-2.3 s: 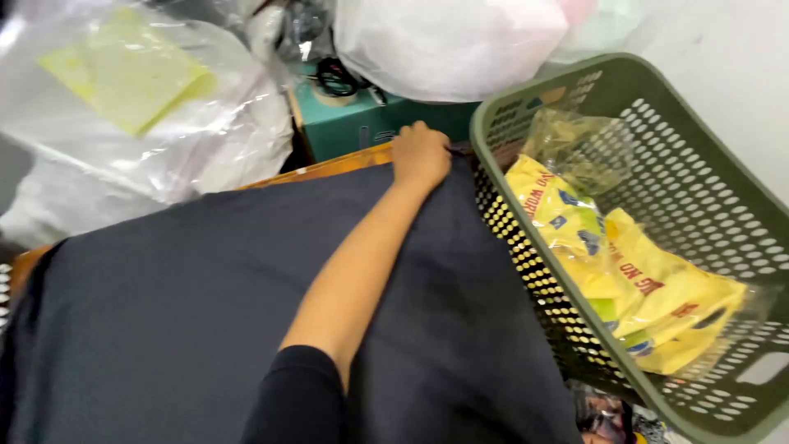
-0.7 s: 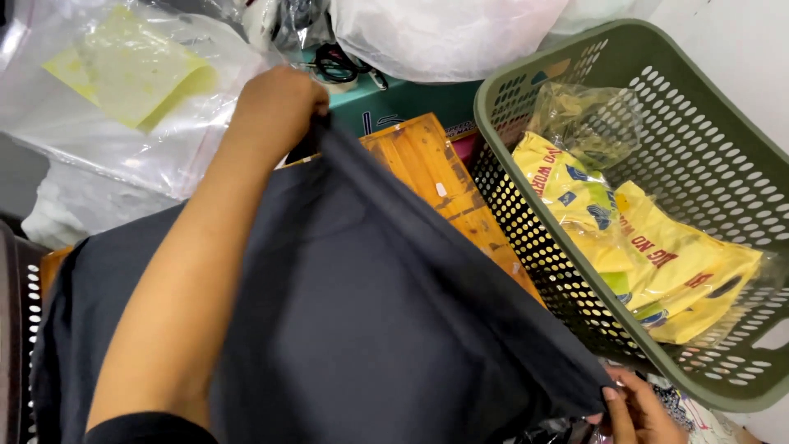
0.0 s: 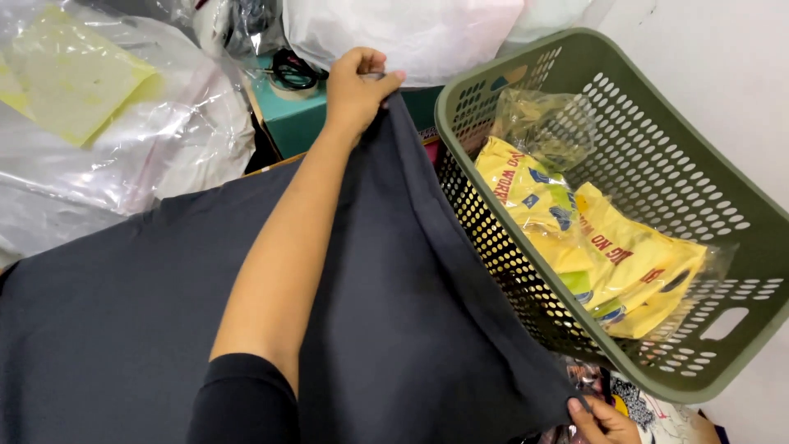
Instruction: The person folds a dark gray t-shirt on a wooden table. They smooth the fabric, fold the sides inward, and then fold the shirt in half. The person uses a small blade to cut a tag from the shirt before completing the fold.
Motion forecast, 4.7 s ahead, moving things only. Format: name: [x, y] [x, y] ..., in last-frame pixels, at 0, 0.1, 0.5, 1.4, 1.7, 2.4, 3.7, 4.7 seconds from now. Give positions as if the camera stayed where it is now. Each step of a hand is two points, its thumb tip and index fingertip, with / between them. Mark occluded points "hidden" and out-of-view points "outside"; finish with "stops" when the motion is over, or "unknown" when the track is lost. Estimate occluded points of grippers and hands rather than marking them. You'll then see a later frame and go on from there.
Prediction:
dark gray t-shirt: [308, 314] [315, 314] [301, 314] [281, 326] [258, 349] [258, 349] [284, 360] [312, 340]
left hand: [398, 68]/[382, 62] [391, 62]/[384, 54] [372, 164]/[372, 137] [360, 193]/[353, 163] [178, 296]/[147, 261] [47, 302]/[14, 276] outside outside
right hand: [566, 404]/[564, 403] [570, 400]/[560, 400] [582, 406]/[594, 384] [579, 393]/[585, 381] [494, 341]/[499, 303] [341, 179]/[357, 145] [472, 376]/[498, 309] [496, 331]/[522, 330]

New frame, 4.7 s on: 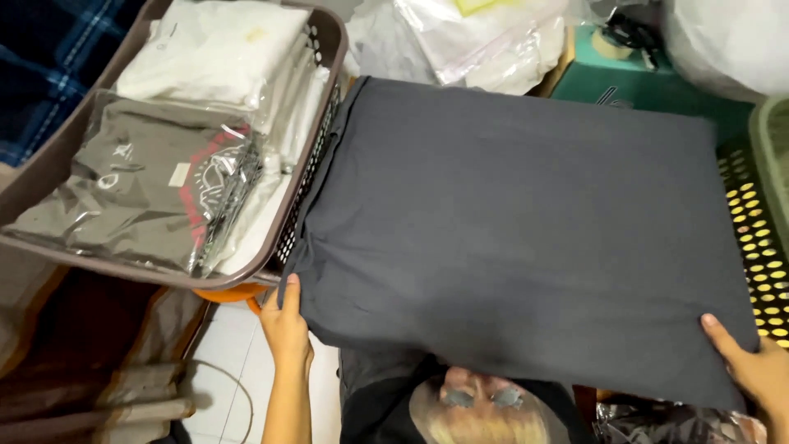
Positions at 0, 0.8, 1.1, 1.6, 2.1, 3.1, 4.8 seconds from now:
dark gray t-shirt: [524, 234] [532, 217] [528, 209] [526, 228] [525, 215] [534, 232] [527, 226]
left hand: [292, 276]/[301, 272] [315, 245]/[315, 233] [369, 93]/[346, 100] [354, 62]/[351, 66] [411, 186]/[396, 135] [337, 225]/[314, 243] [282, 264]/[284, 279]

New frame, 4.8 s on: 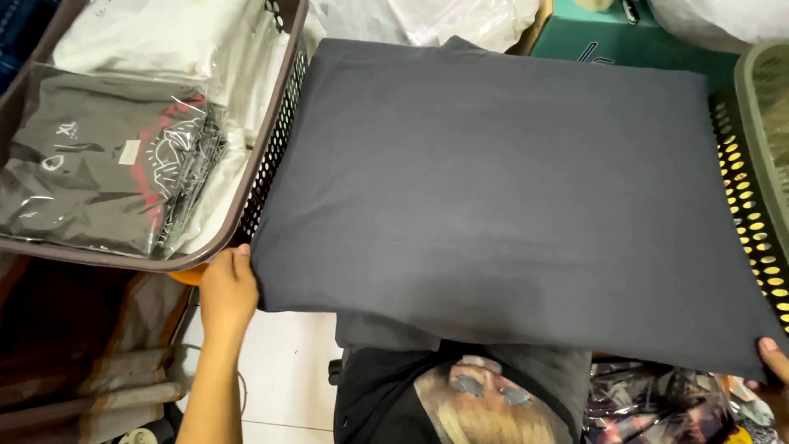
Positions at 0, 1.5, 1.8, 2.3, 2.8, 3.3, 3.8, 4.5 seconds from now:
dark gray t-shirt: [499, 197] [476, 219] [476, 222] [494, 179] [498, 161] [493, 157] [497, 162] [503, 167]
left hand: [241, 248]/[247, 263] [224, 354]/[230, 332] [218, 331]/[220, 318] [227, 222]/[193, 187] [258, 130]/[233, 119] [278, 121]/[261, 109] [307, 136]/[297, 89] [352, 182]/[353, 164]
right hand: [755, 379]/[766, 345] outside/[787, 394] outside outside [782, 215]/[766, 209] [752, 208]/[738, 207] [770, 187]/[785, 174] [657, 240]/[669, 197]

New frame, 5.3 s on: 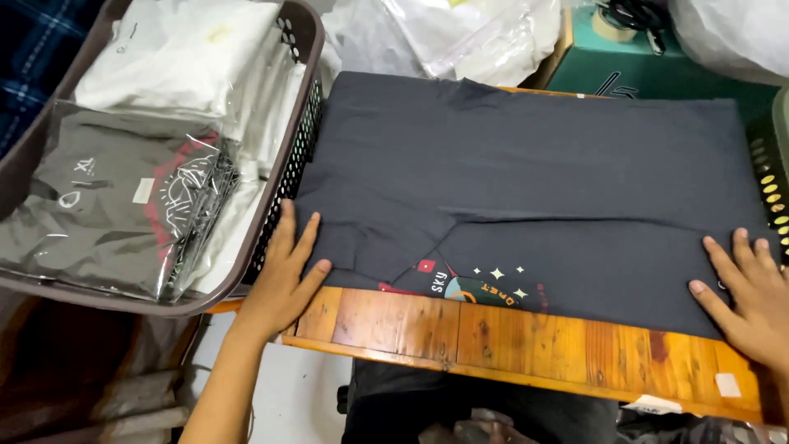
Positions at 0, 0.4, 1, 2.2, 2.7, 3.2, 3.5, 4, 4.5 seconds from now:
dark gray t-shirt: [524, 203] [506, 201] [507, 196] [511, 189] stops
small black thread snips: [655, 41] [655, 41] [655, 41] [663, 32] [750, 104] outside outside outside outside
left hand: [325, 262]/[313, 215] [271, 271]/[261, 267] [260, 273]/[264, 270] unknown
right hand: [698, 288]/[709, 241] [709, 293]/[727, 246] [700, 296]/[717, 249] [658, 57]/[661, 49] [767, 138]/[768, 142] outside outside/[779, 347] outside/[773, 358] [776, 321]/[782, 313]

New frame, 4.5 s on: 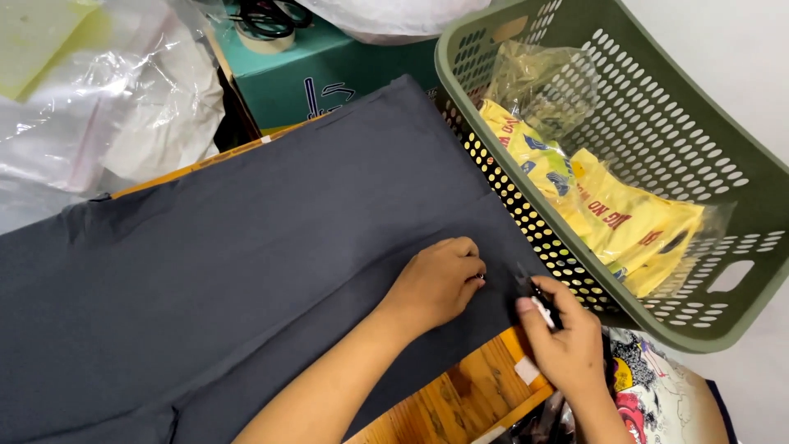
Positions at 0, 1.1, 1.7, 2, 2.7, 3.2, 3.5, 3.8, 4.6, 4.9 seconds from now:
small black thread snips: [538, 300] [507, 276] [497, 281] [497, 280] [509, 283] [495, 285] stops
left hand: [479, 280]/[479, 277] [473, 289]/[476, 260] [472, 288]/[472, 266] [471, 287]/[473, 270] [472, 274]/[473, 278] [470, 266]/[470, 279] stops
right hand: [522, 304]/[525, 287] [500, 282]/[495, 276] [494, 287]/[491, 277] [497, 285]/[489, 277] [522, 293]/[522, 261] [511, 301]/[513, 279] stops

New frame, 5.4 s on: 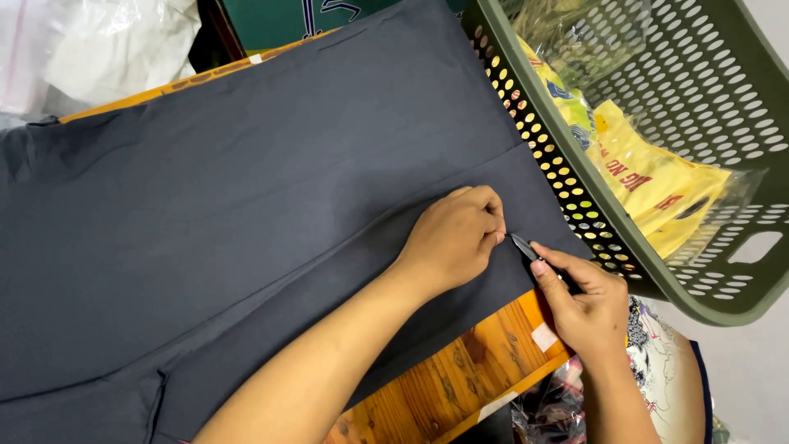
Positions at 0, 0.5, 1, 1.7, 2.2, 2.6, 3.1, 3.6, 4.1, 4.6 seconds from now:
small black thread snips: [535, 257] [533, 258] [533, 258] [572, 247] [547, 233] [534, 249] [537, 250] [562, 243] [550, 234] [565, 209]
left hand: [494, 227]/[493, 246] [495, 228]/[492, 244] [494, 226]/[492, 243] [500, 259]/[501, 237] [497, 243]/[493, 240] [495, 247]/[490, 239] [496, 251]/[491, 231] [465, 230]/[484, 184] [498, 232]/[497, 202] [522, 312]/[515, 229]
right hand: [537, 265]/[537, 247] [536, 267]/[536, 246] [534, 267]/[537, 248] [572, 254]/[573, 233] [535, 232]/[531, 216] [519, 239]/[512, 237] [513, 243]/[511, 230] [537, 235]/[537, 236] [516, 235]/[539, 226] [568, 218]/[564, 203]

